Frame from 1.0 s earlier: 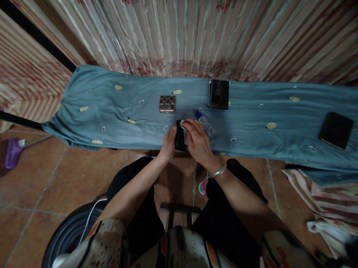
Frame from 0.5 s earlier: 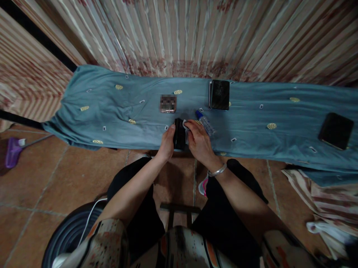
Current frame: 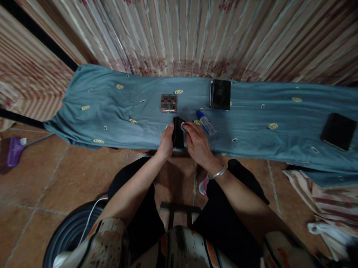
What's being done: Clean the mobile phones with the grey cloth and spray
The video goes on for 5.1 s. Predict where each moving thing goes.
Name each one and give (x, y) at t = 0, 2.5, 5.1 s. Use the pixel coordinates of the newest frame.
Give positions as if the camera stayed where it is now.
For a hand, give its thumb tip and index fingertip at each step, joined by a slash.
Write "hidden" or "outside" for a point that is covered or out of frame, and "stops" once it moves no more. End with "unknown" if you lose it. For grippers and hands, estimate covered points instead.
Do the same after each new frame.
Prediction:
grey cloth: (184, 130) (179, 123) (194, 143)
left hand: (174, 121)/(179, 124) (175, 119)/(179, 120) (178, 117)/(188, 124)
right hand: (188, 134)/(179, 126) (184, 134)/(174, 122) (189, 129)/(189, 132)

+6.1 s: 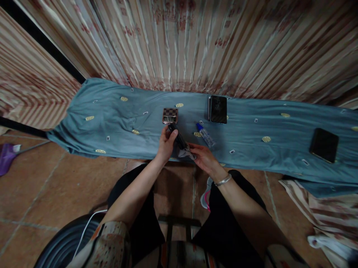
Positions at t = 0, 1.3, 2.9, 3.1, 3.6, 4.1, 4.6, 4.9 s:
black flip phone: (178, 138) (181, 140) (192, 149) (188, 147) (185, 147) (180, 143) (183, 149) (182, 149)
grey cloth: (186, 153) (192, 143) hidden (214, 133) (193, 126) (191, 130) (188, 125) (188, 126)
left hand: (178, 129)/(172, 127) (176, 130)/(180, 133) (186, 147)/(196, 151) (180, 146)/(193, 149) (177, 145)/(189, 146) (171, 141)/(184, 142) (176, 147)/(187, 147) (175, 148)/(186, 149)
right hand: (187, 149)/(185, 145) (184, 150)/(185, 137) unknown

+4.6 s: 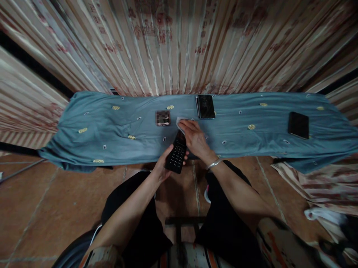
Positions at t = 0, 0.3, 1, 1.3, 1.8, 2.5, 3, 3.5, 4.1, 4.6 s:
black flip phone: (180, 147) (179, 147) (177, 148) (181, 141) (174, 138) (174, 138) (171, 137) (169, 139) (174, 139) (172, 135)
grey cloth: (181, 124) (181, 125) (173, 133) (186, 123) (177, 125) (173, 130) (179, 138) (169, 133) (173, 130) (168, 142)
left hand: (173, 145)/(183, 144) (172, 147)/(183, 147) (173, 143)/(177, 145) (176, 142)/(183, 143) (168, 139)/(174, 138) (170, 135)/(174, 136) (164, 137)/(172, 138) (165, 136)/(170, 136) (167, 132)/(179, 136) (162, 130)/(172, 138)
right hand: (186, 132)/(175, 125) (187, 133)/(176, 125) (179, 142)/(169, 135) (191, 132)/(181, 120) (182, 135)/(172, 126) (179, 137)/(170, 132) (184, 139)/(175, 137) (176, 140)/(164, 136) (181, 137)/(168, 131) (176, 151)/(163, 145)

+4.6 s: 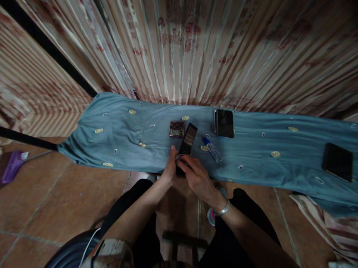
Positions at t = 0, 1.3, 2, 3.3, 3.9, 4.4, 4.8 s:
black flip phone: (185, 150) (180, 148) (174, 144) (180, 144) (190, 148) (193, 155) (197, 155)
grey cloth: (180, 158) (173, 161) (178, 161) (184, 160) (194, 154) (192, 148) (199, 142)
left hand: (176, 143)/(184, 153) (165, 143)/(183, 149) (167, 144)/(179, 142) (173, 143)/(183, 145) (187, 145)/(192, 150) (192, 153)/(194, 156) (197, 156)/(197, 162)
right hand: (187, 169)/(174, 161) (180, 174)/(170, 162) (183, 172)/(175, 162) (189, 163)/(180, 154) (197, 154)/(190, 148) (195, 155)/(187, 147) (202, 149)/(194, 141)

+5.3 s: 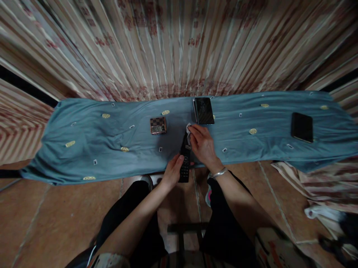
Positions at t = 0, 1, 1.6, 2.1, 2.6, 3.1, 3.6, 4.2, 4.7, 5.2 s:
black flip phone: (186, 151) (181, 149) (174, 145) (173, 144) (174, 144) (175, 144) (175, 144) (176, 148) (174, 143) (174, 143)
grey cloth: (189, 132) (189, 133) (180, 141) (176, 145) (177, 146) (178, 144) (179, 143) (174, 143) (179, 142) (175, 145)
left hand: (185, 153)/(188, 157) (178, 149)/(183, 154) (168, 142)/(178, 149) (169, 143)/(177, 152) (171, 143)/(177, 151) (172, 144)/(177, 153) (172, 144)/(177, 152) (170, 142)/(181, 151) (167, 142)/(179, 151) (168, 142)/(177, 151)
right hand: (191, 135)/(184, 127) (192, 135)/(186, 130) (184, 145)/(175, 141) (181, 149)/(172, 147) (182, 149)/(172, 147) (183, 147)/(174, 144) (184, 147)/(175, 144) (180, 150)/(169, 145) (185, 147)/(174, 143) (182, 150)/(170, 146)

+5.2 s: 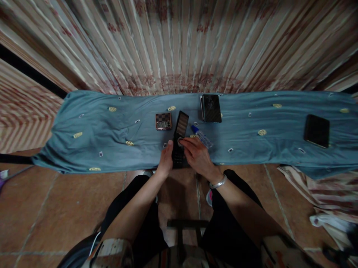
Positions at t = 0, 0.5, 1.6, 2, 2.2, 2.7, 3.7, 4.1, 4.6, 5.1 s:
black flip phone: (178, 139) (179, 140) (183, 146) (188, 149) (191, 151) (189, 148) (180, 141) (180, 142) (174, 140) (171, 138)
grey cloth: (180, 141) (179, 142) (183, 137) (189, 131) (196, 128) (202, 124) (186, 135) (179, 141) (170, 153) (167, 160)
left hand: (173, 138)/(181, 147) (174, 138)/(182, 147) (179, 140)/(187, 150) (186, 146)/(190, 155) (188, 149)/(190, 158) (184, 146)/(190, 158) (173, 137)/(184, 147) (173, 136)/(182, 140) (166, 135)/(175, 145) (160, 134)/(175, 143)
right hand: (186, 147)/(175, 142) (185, 148)/(173, 142) (188, 143)/(178, 138) (194, 137)/(184, 132) (201, 132)/(191, 126) (205, 128)/(199, 121) (191, 141)/(182, 135) (185, 147)/(174, 142) (175, 161)/(163, 155) (173, 164)/(162, 161)

